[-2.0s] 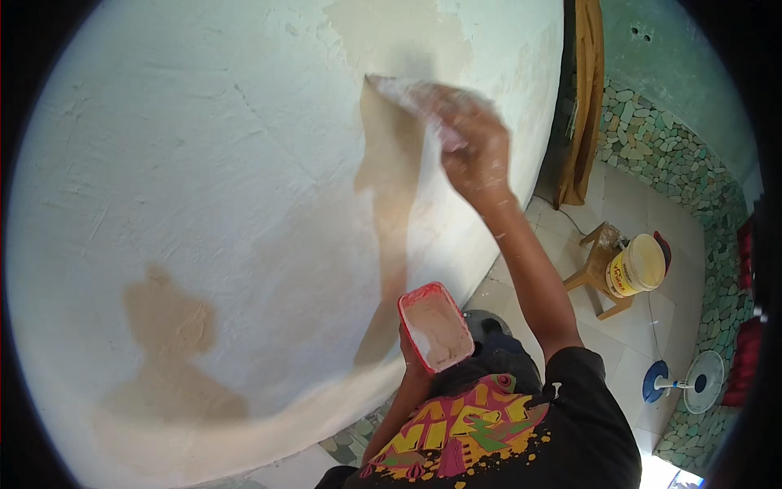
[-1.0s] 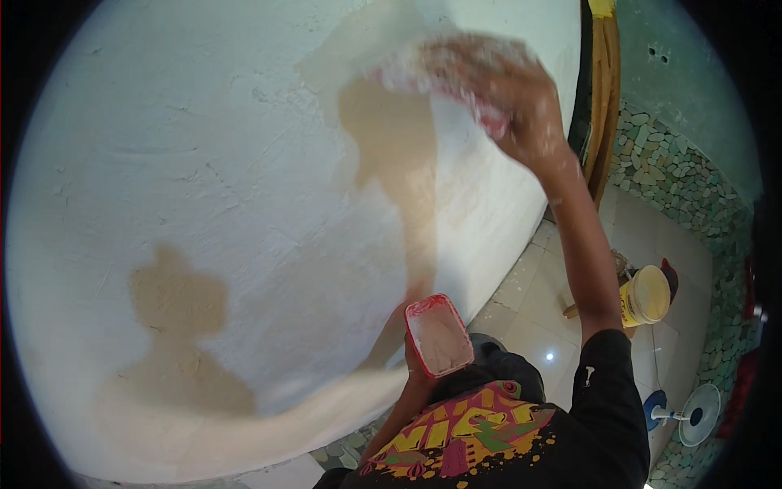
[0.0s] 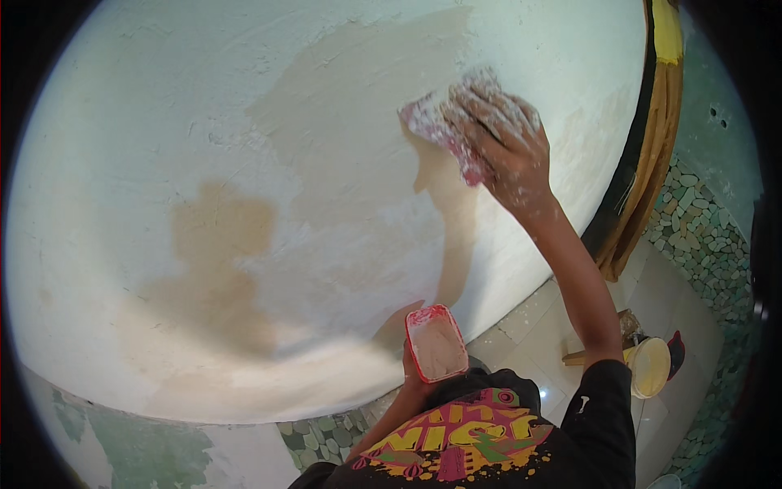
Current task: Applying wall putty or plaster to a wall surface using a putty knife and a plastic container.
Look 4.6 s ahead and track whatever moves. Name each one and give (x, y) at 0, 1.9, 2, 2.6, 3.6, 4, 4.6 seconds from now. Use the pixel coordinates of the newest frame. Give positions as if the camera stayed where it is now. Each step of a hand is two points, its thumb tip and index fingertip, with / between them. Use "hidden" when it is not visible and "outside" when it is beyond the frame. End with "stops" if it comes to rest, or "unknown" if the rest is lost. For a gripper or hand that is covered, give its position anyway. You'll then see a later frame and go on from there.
red plastic putty knife: (447, 122) (149, 281) (151, 276) (110, 304) (171, 373) (147, 376) (130, 345)
red rectangular putty container: (436, 344) (328, 376) (324, 377) (273, 401) (258, 414) (255, 416) (252, 422)
left hand: (409, 336)/(436, 322) (304, 364)/(334, 357) (299, 366)/(329, 359) (255, 385)/(278, 385) (242, 400)/(261, 397) (236, 401)/(254, 397) (233, 409)/(251, 402)
right hand: (463, 143)/(455, 115) (165, 294)/(148, 280) (167, 294)/(149, 282) (126, 322)/(113, 310) (171, 383)/(172, 367) (154, 385)/(147, 370) (144, 354)/(120, 343)

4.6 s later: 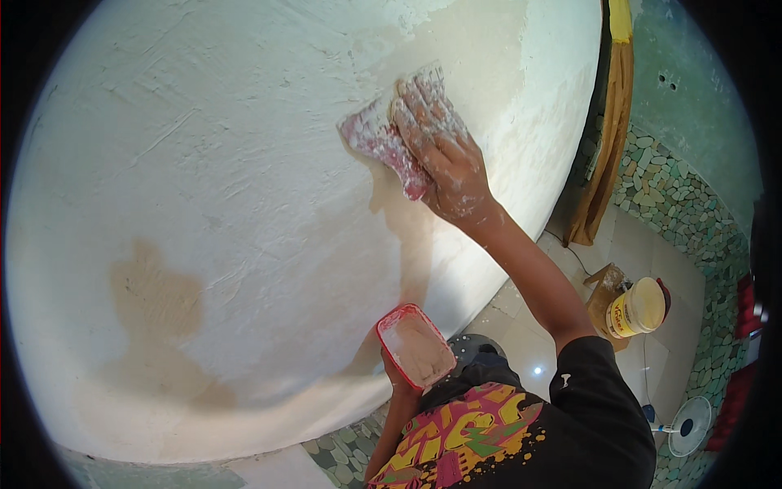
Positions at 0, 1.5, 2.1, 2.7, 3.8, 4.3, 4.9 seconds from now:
red plastic putty knife: (397, 132) (387, 336) (387, 341) (409, 315) (440, 142) (447, 149) (445, 210)
red rectangular putty container: (415, 347) (382, 345) (383, 342) (382, 343) (429, 346) (431, 338) (424, 348)
left hand: (384, 341)/(406, 322) (354, 342)/(370, 325) (357, 343)/(370, 328) (364, 351)/(370, 333) (395, 345)/(417, 326) (397, 333)/(420, 316) (395, 345)/(416, 327)
right hand: (399, 161)/(391, 118) (389, 338)/(385, 329) (388, 346)/(383, 338) (418, 322)/(412, 314) (461, 161)/(452, 126) (455, 162)/(452, 134) (454, 216)/(449, 197)

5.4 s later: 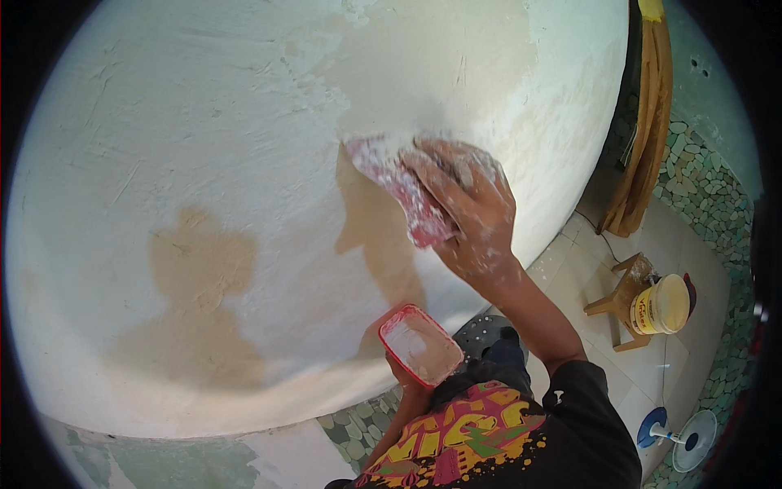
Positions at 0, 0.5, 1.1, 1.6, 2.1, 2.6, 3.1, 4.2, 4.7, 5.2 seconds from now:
red plastic putty knife: (401, 177) (479, 108) (419, 169) (285, 260) (313, 260) (301, 285) (318, 282) (298, 294) (474, 170) (344, 245)
red rectangular putty container: (420, 346) (428, 349) (410, 372) (404, 367) (386, 367) (382, 373) (385, 369) (395, 370) (388, 368) (401, 359)
left hand: (387, 344)/(409, 322) (395, 346)/(413, 327) (378, 367)/(402, 349) (372, 363)/(396, 344) (358, 366)/(378, 346) (355, 372)/(374, 353) (357, 367)/(375, 349) (366, 366)/(383, 349) (361, 367)/(375, 349) (369, 357)/(390, 338)
right hand: (423, 192)/(416, 145) (484, 135)/(478, 95) (429, 199)/(424, 155) (313, 278)/(280, 248) (329, 281)/(315, 262) (327, 300)/(298, 268) (345, 287)/(316, 264) (326, 309)/(299, 281) (455, 186)/(466, 167) (352, 272)/(348, 244)

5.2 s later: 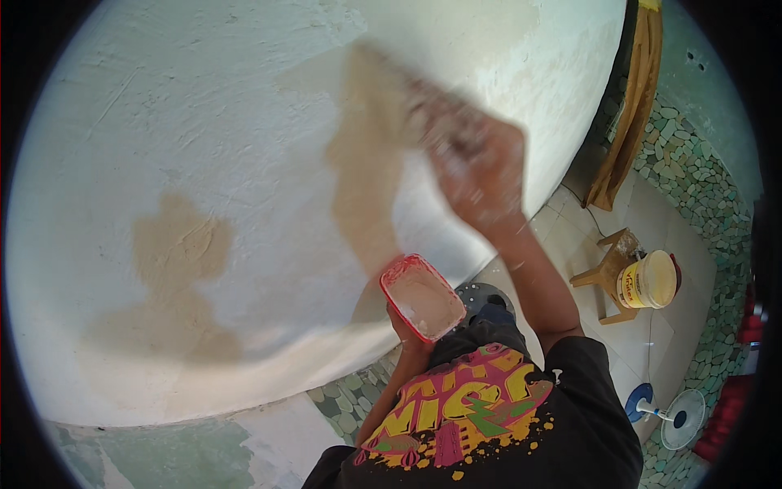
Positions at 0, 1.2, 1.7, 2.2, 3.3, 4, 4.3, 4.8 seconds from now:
red plastic putty knife: (413, 98) (335, 196) (304, 181) (264, 217) (177, 230) (263, 205) (280, 256) (260, 247)
red rectangular putty container: (423, 298) (407, 302) (384, 316) (390, 321) (361, 329) (379, 327) (375, 335) (364, 337)
left hand: (387, 297)/(409, 275) (374, 299)/(397, 278) (351, 316)/(371, 293) (355, 318)/(379, 296) (328, 332)/(348, 307) (343, 331)/(364, 306) (341, 340)/(361, 315) (332, 342)/(349, 317)
right hand: (420, 132)/(417, 98) (356, 210)/(335, 177) (314, 220)/(297, 184) (293, 234)/(258, 211) (206, 237)/(167, 215) (293, 226)/(252, 211) (298, 277)/(270, 238) (272, 251)/(250, 230)

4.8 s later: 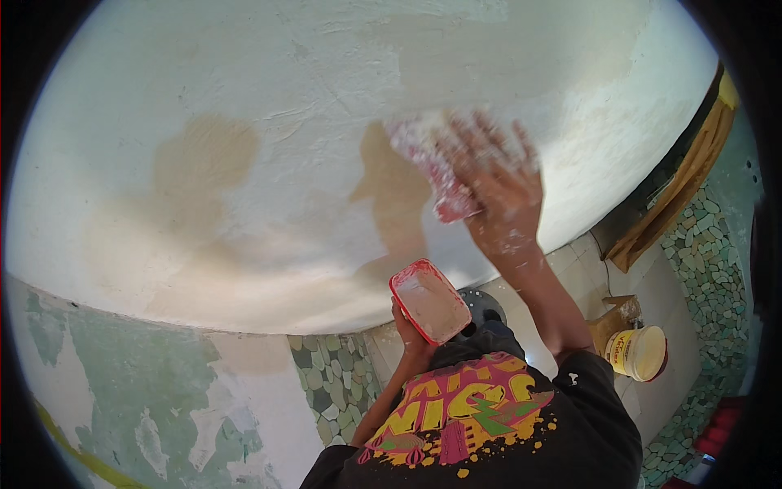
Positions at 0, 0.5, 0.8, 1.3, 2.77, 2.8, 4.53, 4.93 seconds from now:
red plastic putty knife: (440, 156) (446, 121) (429, 163) (476, 179) (390, 304) (392, 303) hidden (581, 6)
red rectangular putty container: (430, 302) (436, 306) (436, 305) (439, 303) (389, 303) (389, 303) (467, 298) (477, 292)
left hand: (395, 297)/(419, 277) (402, 298)/(428, 280) (402, 297)/(428, 280) (406, 296)/(430, 279) (361, 300)/(376, 285) (361, 299)/(376, 284) (420, 285)/(444, 266) (434, 275)/(461, 260)
right hand: (447, 168)/(440, 133) (456, 142)/(450, 96) (451, 174)/(438, 139) (480, 190)/(477, 165) (393, 310)/(391, 303) (395, 310)/(393, 304) (697, 98)/(700, 79) (577, 36)/outside

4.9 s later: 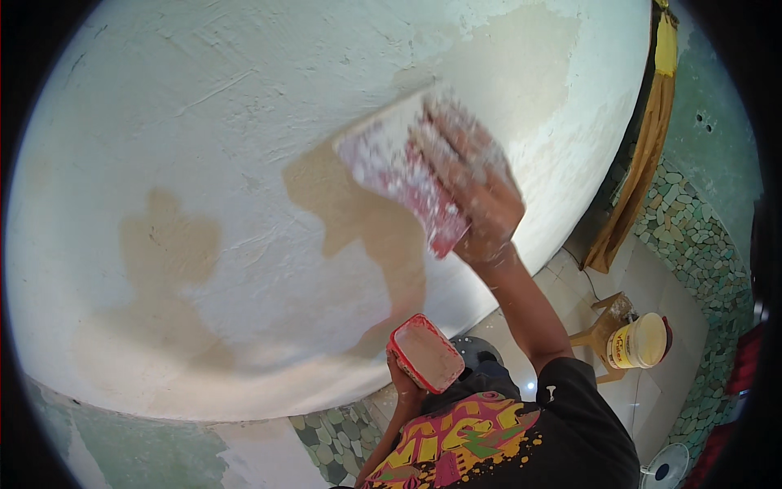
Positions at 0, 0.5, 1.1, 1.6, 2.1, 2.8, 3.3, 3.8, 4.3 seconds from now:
red plastic putty knife: (406, 159) (362, 136) (413, 148) (423, 121) (471, 120) (548, 69) (405, 201) (384, 203) (371, 208)
red rectangular putty container: (426, 353) (412, 336) (419, 337) (417, 325) (429, 327) (432, 333) (426, 331) (406, 332) (405, 334)
left hand: (387, 348)/(408, 330) (373, 330)/(395, 314) (382, 327)/(404, 310) (380, 318)/(400, 303) (392, 317)/(413, 303) (394, 325)/(417, 309) (390, 327)/(407, 310) (371, 328)/(389, 311) (370, 332)/(387, 316)
right hand: (410, 184)/(413, 136) (384, 151)/(373, 106) (419, 163)/(416, 128) (441, 140)/(434, 101) (488, 133)/(477, 100) (555, 78)/(541, 48) (430, 233)/(416, 189) (402, 220)/(397, 190) (386, 225)/(378, 197)

